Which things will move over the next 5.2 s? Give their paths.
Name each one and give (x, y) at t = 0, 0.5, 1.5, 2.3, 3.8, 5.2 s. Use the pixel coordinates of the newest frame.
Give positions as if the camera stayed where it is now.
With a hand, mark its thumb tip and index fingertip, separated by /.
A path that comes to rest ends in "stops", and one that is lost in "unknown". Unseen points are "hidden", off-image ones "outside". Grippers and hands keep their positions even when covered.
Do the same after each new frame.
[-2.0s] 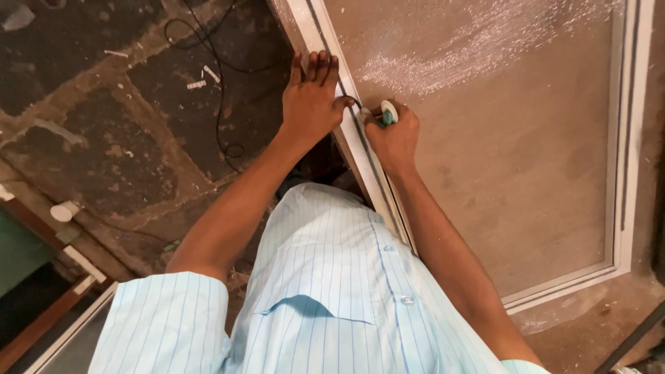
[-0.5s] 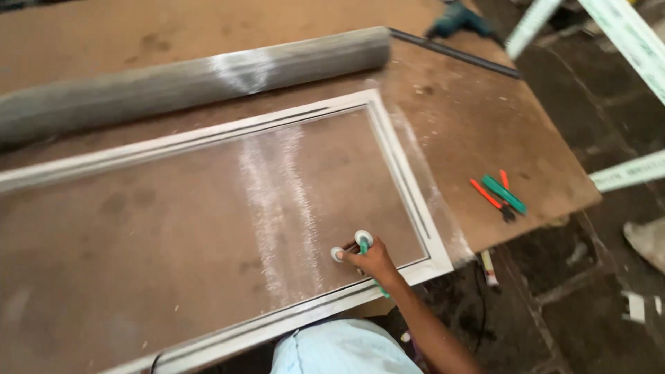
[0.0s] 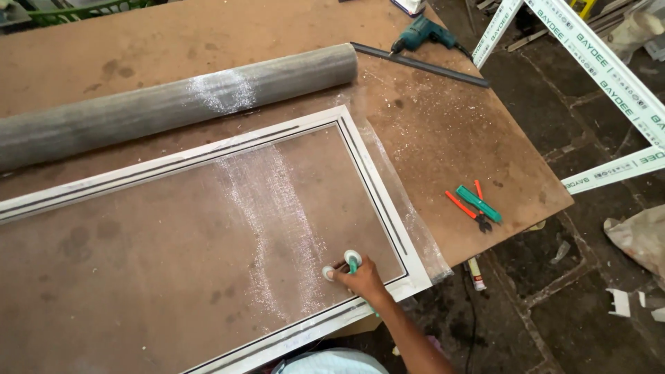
green spline roller with two white wheels: (352, 270) (356, 264) (167, 352) (146, 352) (116, 364) outside
right hand: (329, 274)/(336, 271) (333, 268)/(342, 267) (144, 364)/(153, 348) outside/(146, 363) outside/(126, 366) outside

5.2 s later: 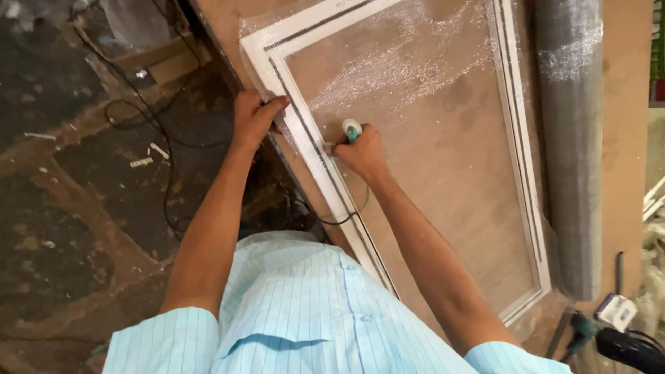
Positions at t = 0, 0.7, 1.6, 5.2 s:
green spline roller with two white wheels: (350, 136) (336, 90) (306, 40) (352, 188)
right hand: (330, 146)/(348, 143) (309, 96)/(325, 97) (288, 51)/(304, 48) (357, 198)/(369, 178)

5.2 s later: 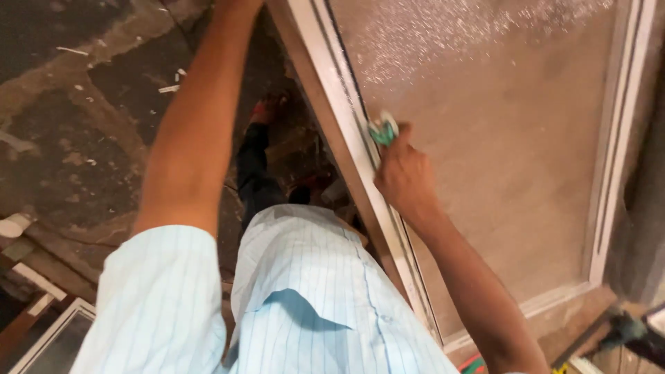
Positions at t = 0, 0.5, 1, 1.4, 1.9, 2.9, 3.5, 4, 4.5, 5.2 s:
green spline roller with two white wheels: (387, 135) (392, 116) outside outside outside outside outside (398, 78) (455, 220) (424, 280)
right hand: (390, 149)/(410, 125) (387, 124)/(417, 94) (353, 7)/outside (355, 23)/outside outside outside outside (386, 82)/(429, 58) (453, 207)/(467, 215) (427, 271)/(445, 287)

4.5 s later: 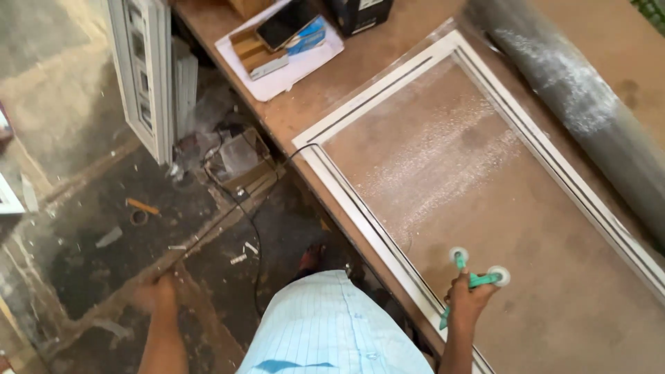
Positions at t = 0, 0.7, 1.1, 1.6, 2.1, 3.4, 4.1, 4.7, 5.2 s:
green spline roller with two white wheels: (470, 282) (489, 373) (389, 372) (396, 373) (401, 337) (344, 252) (380, 175) (483, 81) (469, 55)
black rubber spline cord: (291, 158) (276, 109) (369, 92) (410, 108) (437, 72) stops
left hand: (172, 262)/(164, 265) (252, 182)/(226, 174) (330, 141)/(329, 115) (403, 106)/(412, 74) (355, 128)/(368, 99) (391, 32)/(408, 4) (413, 70)/(418, 57) (430, 70)/(436, 50) (432, 55)/(438, 35)
right hand: (462, 270)/(478, 275) (486, 360)/outside (386, 351)/(399, 361) (393, 355)/(413, 368) (401, 323)/(414, 341) (349, 240)/(358, 258) (378, 167)/(398, 169) (478, 86)/(496, 73) (470, 62)/(481, 48)

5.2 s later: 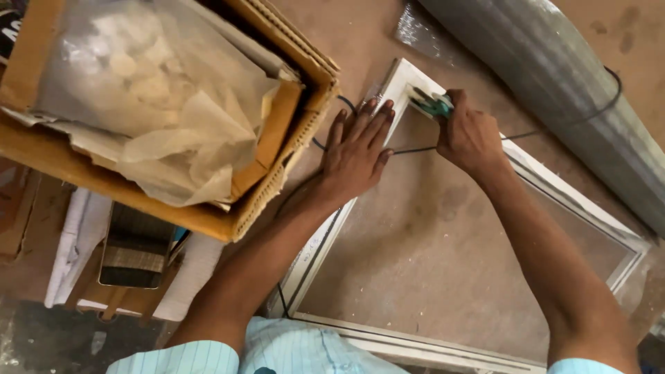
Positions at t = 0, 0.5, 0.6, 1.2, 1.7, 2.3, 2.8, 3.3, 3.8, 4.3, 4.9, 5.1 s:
green spline roller with two white wheels: (437, 107) (440, 104) (439, 105) (437, 101) (432, 104) (433, 100) (451, 118) (421, 96) (458, 83) (447, 112) (430, 102) (429, 93)
right hand: (442, 121)/(454, 96) (438, 116)/(451, 92) (438, 118)/(455, 92) (440, 118)/(453, 92) (446, 121)/(456, 102) (438, 112)/(453, 89) (454, 128)/(470, 110) (421, 109)/(429, 89) (441, 92)/(478, 65) (442, 119)/(462, 99) (437, 111)/(448, 93) (439, 108)/(447, 85)

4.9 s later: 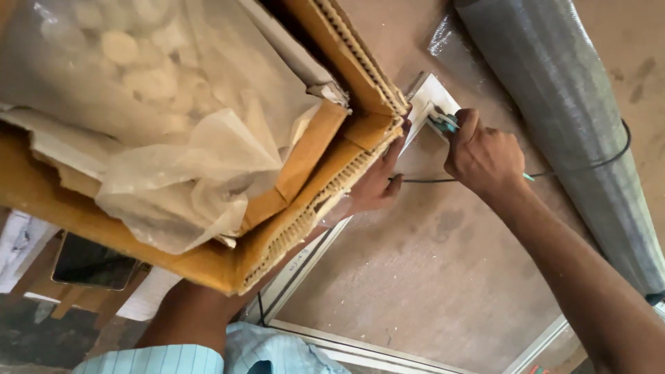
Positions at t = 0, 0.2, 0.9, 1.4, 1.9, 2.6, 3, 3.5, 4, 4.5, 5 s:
green spline roller with two white wheels: (448, 124) (449, 114) (470, 141) (445, 116) (473, 239) outside (328, 369) (294, 320) (296, 322) (295, 323) (296, 328)
left hand: (397, 176)/(404, 117) (399, 176)/(406, 115) (401, 175)/(403, 123) (405, 175)/(410, 121) (388, 189)/(398, 142) (304, 314)/(325, 283) (267, 326)/(286, 288) (272, 333)/(281, 288) (283, 328)/(292, 296) (295, 292)/(311, 271) (293, 283)/(302, 260)
right hand: (454, 135)/(468, 118) (456, 132)/(469, 111) (467, 151)/(486, 130) (449, 140)/(467, 113) (458, 233)/(478, 232) outside (324, 367)/(359, 356) (292, 324)/(324, 307) (289, 328)/(313, 313) (285, 329)/(314, 309) (288, 333)/(319, 312)

